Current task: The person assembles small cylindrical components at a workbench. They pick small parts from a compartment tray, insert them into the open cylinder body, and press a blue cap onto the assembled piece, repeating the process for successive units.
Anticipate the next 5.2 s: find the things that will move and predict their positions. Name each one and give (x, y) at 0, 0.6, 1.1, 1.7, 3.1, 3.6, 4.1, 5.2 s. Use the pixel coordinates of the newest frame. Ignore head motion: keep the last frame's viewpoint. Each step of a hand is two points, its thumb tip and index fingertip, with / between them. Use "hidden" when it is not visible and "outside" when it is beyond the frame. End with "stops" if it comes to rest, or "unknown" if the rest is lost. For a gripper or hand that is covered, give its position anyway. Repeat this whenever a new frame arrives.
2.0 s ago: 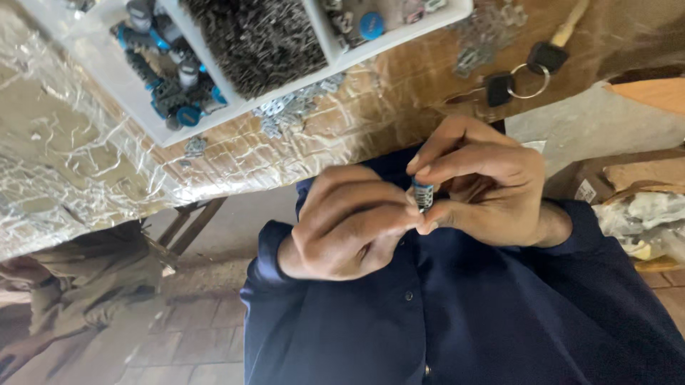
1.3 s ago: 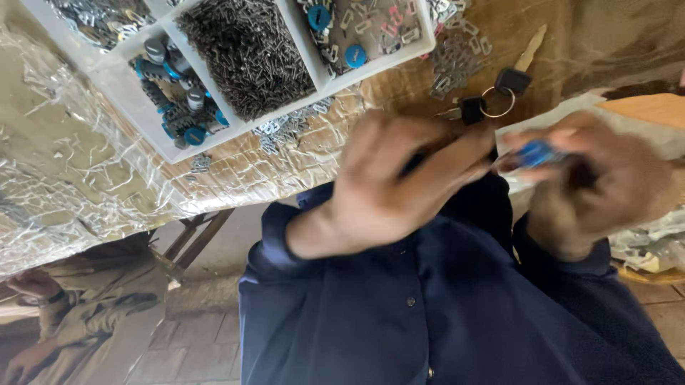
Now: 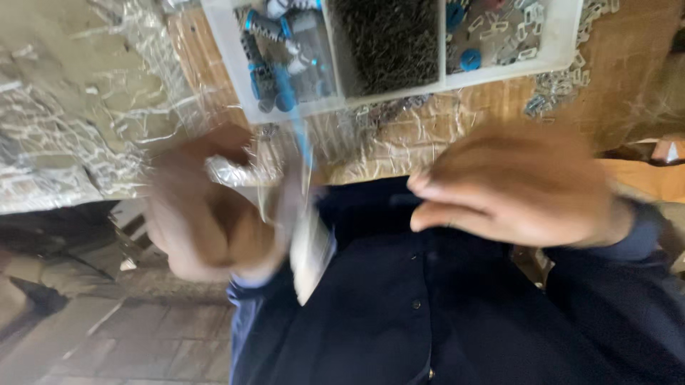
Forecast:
blue-capped lock cylinder: hidden outside outside (420, 0) (398, 42) (417, 6) (407, 40) (413, 20)
left hand: (345, 199)/(325, 173) (379, 47)/(389, 25) (387, 26)/(376, 11) (394, 31)/(377, 16) (387, 36)/(360, 26) (402, 35)/(384, 20) (405, 61)/(379, 36) (398, 46)/(379, 32)
right hand: (414, 238)/(410, 192) outside outside (424, 18)/outside (423, 53)/(418, 18) (430, 40)/outside (417, 55)/(420, 9) (428, 44)/outside

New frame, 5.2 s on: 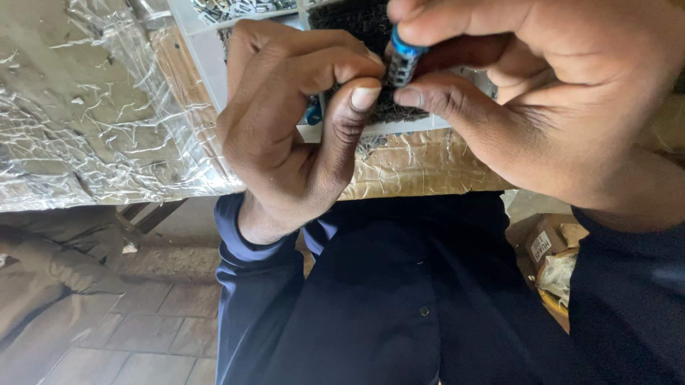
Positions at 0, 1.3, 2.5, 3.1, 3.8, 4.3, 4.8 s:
blue-capped lock cylinder: (404, 59) (402, 66) (403, 78) (401, 83) (426, 27) (410, 74) (427, 32)
left hand: (387, 87)/(368, 70) (391, 83)/(368, 75) (393, 95)/(372, 72) (391, 97)/(368, 79) (401, 67)/(377, 54) (395, 101)/(375, 75) (397, 56)/(380, 42)
right hand: (419, 82)/(421, 24) (421, 87)/(421, 34) (415, 97)/(412, 52) (412, 94)/(405, 60) (431, 82)/(439, 27) (412, 92)/(422, 43) (435, 77)/(445, 31)

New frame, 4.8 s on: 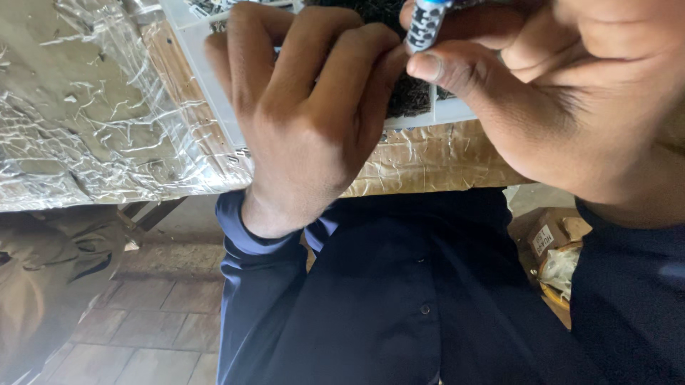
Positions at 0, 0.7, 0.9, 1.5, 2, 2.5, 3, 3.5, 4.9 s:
blue-capped lock cylinder: (426, 22) (411, 65) (412, 61) (530, 72) (464, 240) (482, 231) (521, 216) (623, 129) (506, 243)
left hand: (396, 48)/(377, 34) (368, 83)/(334, 77) (389, 78)/(345, 72) (329, 89)/(324, 73) unknown
right hand: (435, 69)/(445, 22) (418, 85)/(430, 31) (430, 85)/(440, 33) (536, 131)/(589, 97) (463, 252)/(482, 234) (477, 246)/(498, 227) (514, 229)/(547, 210) (604, 154)/(681, 121) (496, 261)/(519, 231)

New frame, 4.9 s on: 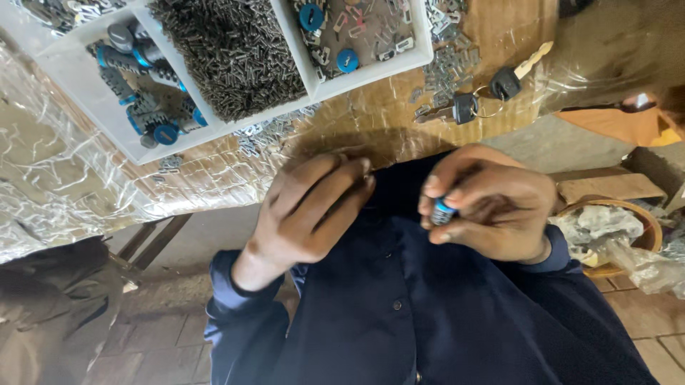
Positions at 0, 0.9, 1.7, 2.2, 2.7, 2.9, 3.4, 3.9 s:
blue-capped lock cylinder: (442, 212) (356, 212) (399, 204) (375, 205) (363, 213) (353, 218) (360, 227) (377, 213)
left hand: (356, 191)/(359, 178) (346, 230)/(346, 221) (345, 181)/(319, 149) (322, 205)/(316, 208) (354, 220)/(346, 224) (345, 219)/(331, 223) (350, 225)/(336, 209) (316, 217)/(312, 222)
right hand: (439, 232)/(448, 197) (366, 234)/(354, 202) (404, 230)/(401, 190) (377, 224)/(374, 184) (370, 233)/(363, 199) (359, 241)/(354, 206) (368, 244)/(359, 218) (382, 231)/(377, 196)

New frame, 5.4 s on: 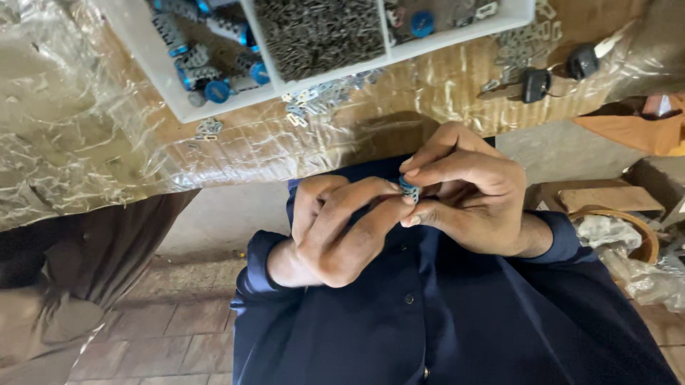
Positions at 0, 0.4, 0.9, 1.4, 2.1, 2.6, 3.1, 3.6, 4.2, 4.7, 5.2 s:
blue-capped lock cylinder: (409, 190) (369, 206) (366, 210) (370, 204) (386, 193) (370, 201) (377, 191) (382, 207) (506, 180) (500, 188) (651, 153)
left hand: (393, 208)/(397, 202) (322, 193)/(303, 176) (274, 173)/(238, 150) (293, 175)/(250, 139) (380, 205)/(371, 202) (324, 189)/(305, 173) (309, 177)/(305, 176) (381, 231)/(379, 217) (325, 165)/(356, 166) (400, 197)/(391, 180) (531, 97)/(546, 71)
right hand: (408, 213)/(411, 177) (375, 225)/(364, 196) (372, 226)/(361, 199) (376, 224)/(369, 195) (390, 214)/(386, 174) (378, 227)/(367, 190) (383, 211)/(377, 173) (394, 231)/(383, 195) (514, 188)/(504, 166) (516, 191)/(510, 165) (655, 146)/outside

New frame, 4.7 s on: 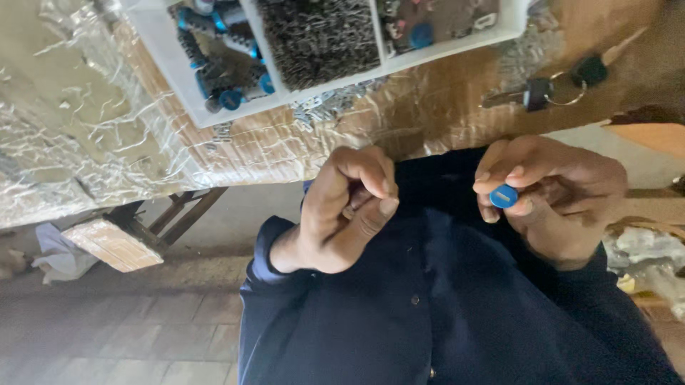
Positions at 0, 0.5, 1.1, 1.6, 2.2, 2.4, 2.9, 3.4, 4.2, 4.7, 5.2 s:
blue-capped lock cylinder: (503, 197) (677, 166) (378, 204) (372, 250) hidden hidden hidden hidden hidden hidden hidden
pair of black-headed keys on a ring: (564, 86) (573, 76) (316, 232) (300, 282) hidden hidden hidden hidden hidden hidden hidden
left hand: (400, 202)/(391, 186) (537, 107)/(550, 81) (350, 239)/(330, 214) (312, 243)/(309, 228) (210, 38)/(190, 26) (228, 30)/(200, 9) (235, 38)/(214, 18) (230, 40)/(217, 25) (301, 25)/outside (318, 12)/outside (329, 14)/outside
right hand: (519, 200)/(513, 174) (682, 157)/outside (397, 196)/(391, 190) (406, 272)/(380, 203) (332, 2)/outside outside outside outside outside outside (364, 2)/outside

